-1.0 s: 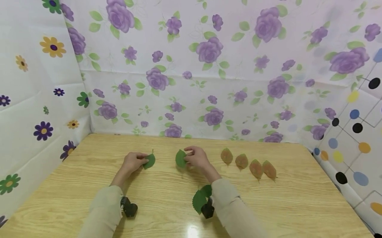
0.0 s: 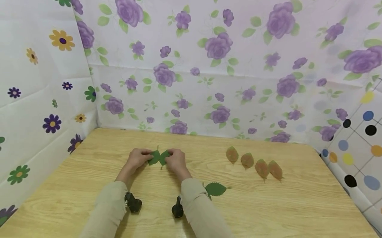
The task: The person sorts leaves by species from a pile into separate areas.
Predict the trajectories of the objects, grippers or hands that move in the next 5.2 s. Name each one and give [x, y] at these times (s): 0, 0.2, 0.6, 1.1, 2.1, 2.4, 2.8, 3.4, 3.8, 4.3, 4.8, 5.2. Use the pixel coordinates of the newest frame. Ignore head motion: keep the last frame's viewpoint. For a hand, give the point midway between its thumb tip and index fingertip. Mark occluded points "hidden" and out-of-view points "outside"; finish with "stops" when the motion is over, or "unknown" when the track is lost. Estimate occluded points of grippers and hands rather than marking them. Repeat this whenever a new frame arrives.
left hand: [152, 153] [152, 153] [152, 153] [151, 153] [151, 153] [151, 153] [150, 152] [173, 158] [199, 188] [204, 194] [202, 191] [199, 189]
right hand: [166, 154] [166, 154] [166, 154] [162, 148] [206, 178] [215, 190] [216, 193] stops

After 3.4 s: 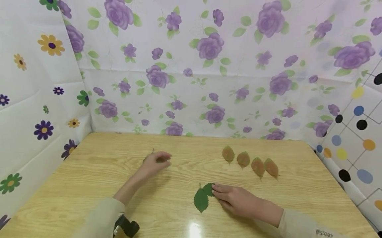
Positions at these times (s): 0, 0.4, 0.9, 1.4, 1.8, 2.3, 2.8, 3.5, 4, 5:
green leaf: [201, 200] [201, 200] [202, 199] [199, 198] [198, 198] [194, 181] [184, 162] [173, 159] stops
left hand: [169, 159] [196, 189] [201, 195] [199, 191] [196, 190] [190, 173] [180, 158] [169, 155] stops
right hand: [213, 194] [213, 194] [213, 194] [213, 194] [213, 194] [213, 194] [213, 193] [212, 190] [213, 191] [210, 185]

